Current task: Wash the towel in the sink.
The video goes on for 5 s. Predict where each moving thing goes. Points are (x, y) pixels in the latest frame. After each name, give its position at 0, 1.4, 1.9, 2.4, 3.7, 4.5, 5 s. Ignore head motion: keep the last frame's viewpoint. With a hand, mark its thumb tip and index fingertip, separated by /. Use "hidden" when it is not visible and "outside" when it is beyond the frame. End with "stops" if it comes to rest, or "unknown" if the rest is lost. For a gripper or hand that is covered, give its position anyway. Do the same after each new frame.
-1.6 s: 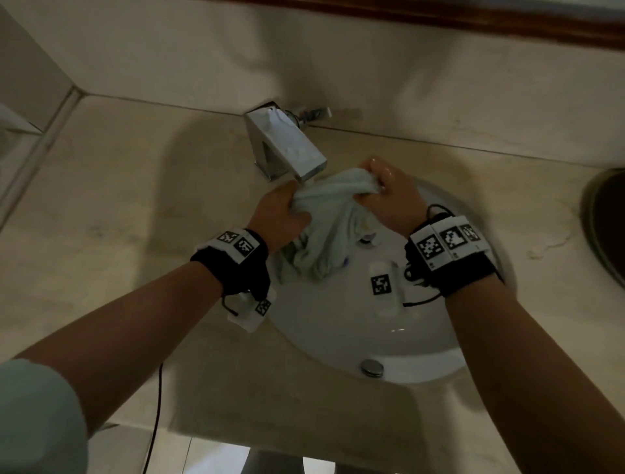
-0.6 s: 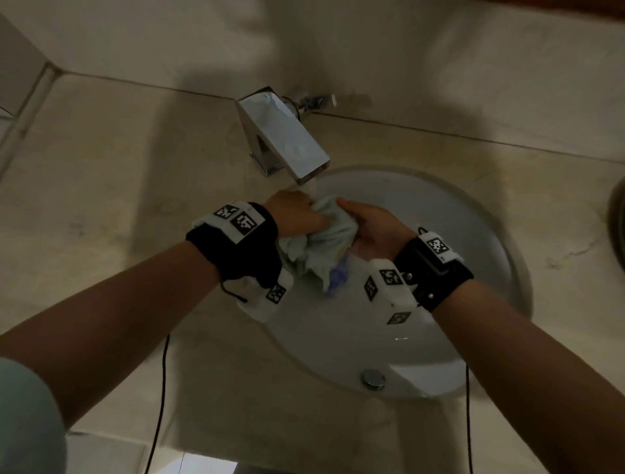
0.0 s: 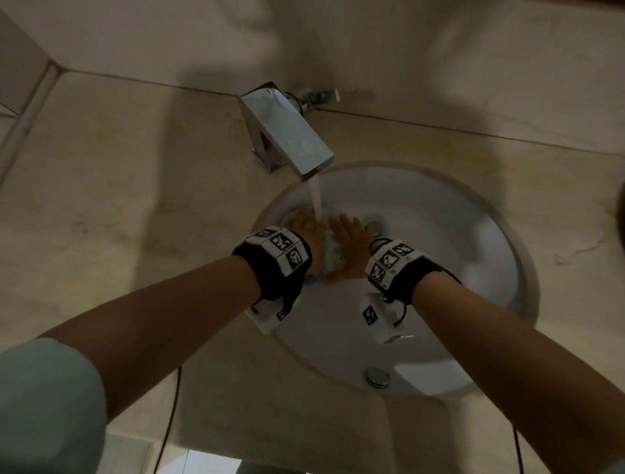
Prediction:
pale green towel: (330, 250) (346, 234) (347, 226) (329, 247) hidden (325, 240) (322, 250)
left hand: (322, 273)/(322, 217) (342, 244)/(329, 189) (343, 216)/(337, 204) (312, 240)/(310, 215) (322, 241)/(318, 234) (308, 220)/(302, 207) (297, 217)/(288, 210)
right hand: (323, 279)/(332, 221) (337, 216)/(334, 213) (370, 178)/(353, 193) (323, 259)/(336, 219) (317, 246)/(331, 213) (314, 264)/(333, 202) (354, 210)/(350, 214)

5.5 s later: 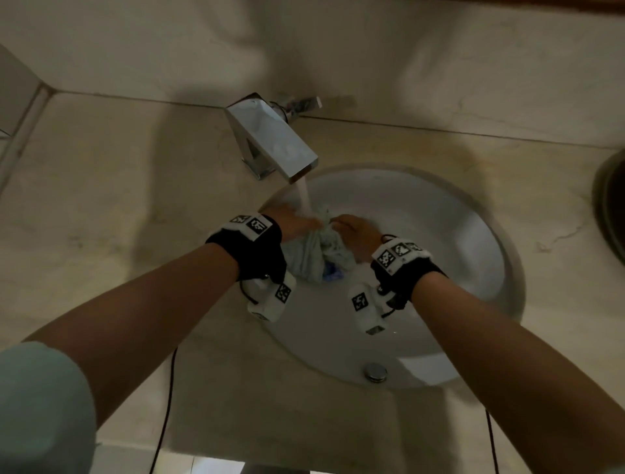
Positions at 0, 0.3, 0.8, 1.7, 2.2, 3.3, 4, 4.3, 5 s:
pale green towel: (317, 252) (324, 238) (328, 244) (316, 255) hidden (326, 246) hidden hidden (329, 260)
left hand: (319, 221)/(299, 207) (303, 207)/(292, 203) (314, 207)/(296, 215) (303, 217)/(295, 204) (289, 283)/(298, 253) (311, 224)/(310, 206) (318, 278)/(319, 250) (319, 248)/(316, 241) (310, 271)/(304, 238)
right hand: (333, 224)/(330, 223) (347, 195)/(346, 201) (328, 229)/(348, 230) (323, 261)/(336, 240) (303, 282)/(329, 218) (314, 214)/(309, 218) (313, 265)/(323, 221) (311, 257)/(327, 221) (311, 116)/(311, 122)

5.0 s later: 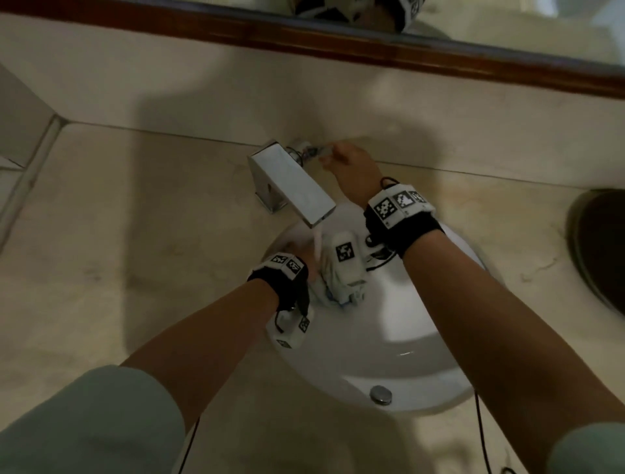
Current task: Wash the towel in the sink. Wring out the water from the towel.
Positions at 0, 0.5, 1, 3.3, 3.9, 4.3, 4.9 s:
pale green towel: (332, 283) (337, 280) (357, 287) hidden hidden (444, 197) (480, 251)
left hand: (315, 294)/(307, 261) (306, 291)/(306, 250) (352, 278)/(356, 272) unknown
right hand: (323, 158)/(322, 162) (343, 184)/(322, 163) (358, 302)/(356, 254) unknown

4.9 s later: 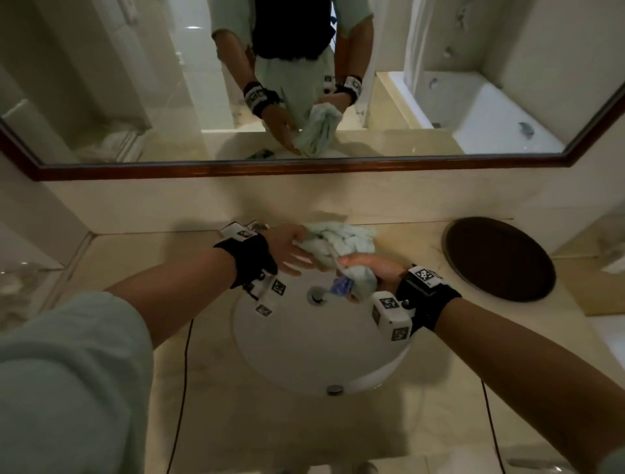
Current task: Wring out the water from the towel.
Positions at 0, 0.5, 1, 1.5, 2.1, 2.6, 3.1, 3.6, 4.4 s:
pale green towel: (344, 252) (368, 260) (369, 260) (361, 282) (352, 280) (365, 278) (369, 288) (357, 262) (340, 271)
left hand: (311, 238)/(317, 248) (350, 301)/(339, 228) (361, 271)/(357, 229) (329, 288)/(326, 281) (329, 304)/(326, 301) (351, 310)/(347, 234) (350, 318)/(364, 286) (337, 252)/(331, 225) (333, 239)/(343, 223)
right hand: (335, 264)/(332, 273) (369, 252)/(359, 252) (357, 268)/(354, 274) (369, 320)/(369, 293) (371, 274)/(373, 265) (396, 289)/(383, 275) (370, 288)/(376, 272) (386, 261)/(364, 271) (332, 277)/(321, 281)

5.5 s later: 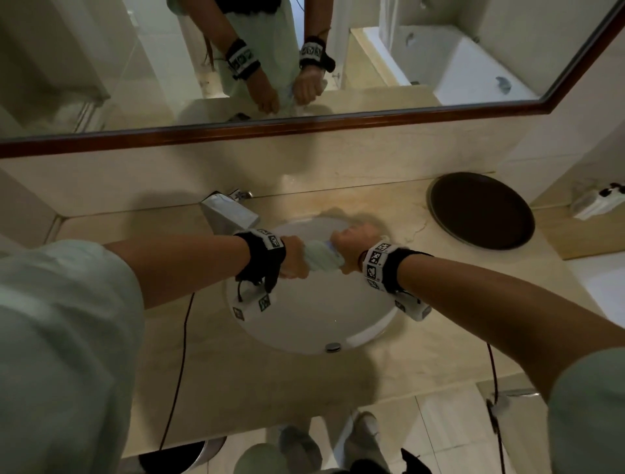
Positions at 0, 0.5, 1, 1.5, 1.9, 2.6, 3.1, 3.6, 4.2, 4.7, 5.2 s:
pale green towel: (322, 255) (312, 262) (326, 219) (342, 218) (345, 237) (347, 252) (336, 251) (347, 235) (352, 225) (374, 194) (391, 194)
right hand: (340, 267)/(340, 243) (330, 274)/(325, 246) (324, 240)/(325, 242) (335, 204)/(319, 216) (325, 219)/(324, 233) (330, 269)/(336, 261) (341, 254)/(349, 225) (341, 261)/(340, 249) (344, 235)/(340, 235) (375, 193)/(371, 197) (389, 198)/(386, 205)

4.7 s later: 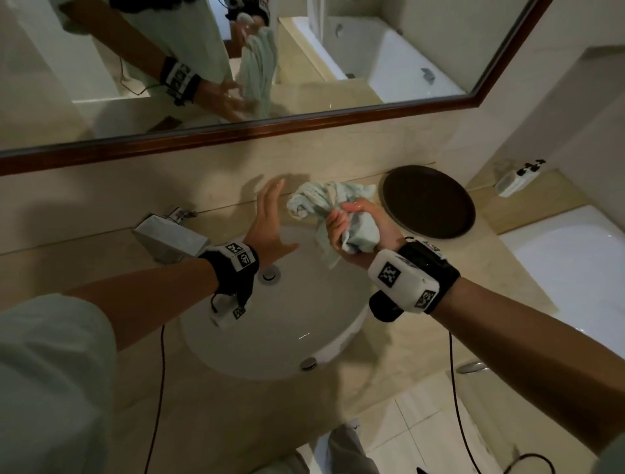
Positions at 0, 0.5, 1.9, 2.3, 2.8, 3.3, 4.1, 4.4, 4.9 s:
pale green towel: (338, 208) (352, 201) (330, 247) (314, 252) (306, 247) (306, 257) (312, 246) (309, 246) (295, 257)
left hand: (301, 244)/(279, 182) (329, 211)/(336, 214) (314, 243)/(314, 231) (293, 236)/(301, 225) (291, 247)/(286, 241) (282, 287)/(282, 283) (309, 277)/(304, 260) (306, 283)/(309, 267) (282, 289)/(280, 280)
right hand: (340, 208)/(335, 211) (352, 207)/(350, 216) (316, 272)/(320, 280) (301, 290)/(304, 286) (312, 279)/(314, 253) (318, 265)/(314, 243) (320, 242)/(323, 225) (322, 240)/(320, 224) (305, 254)/(304, 237)

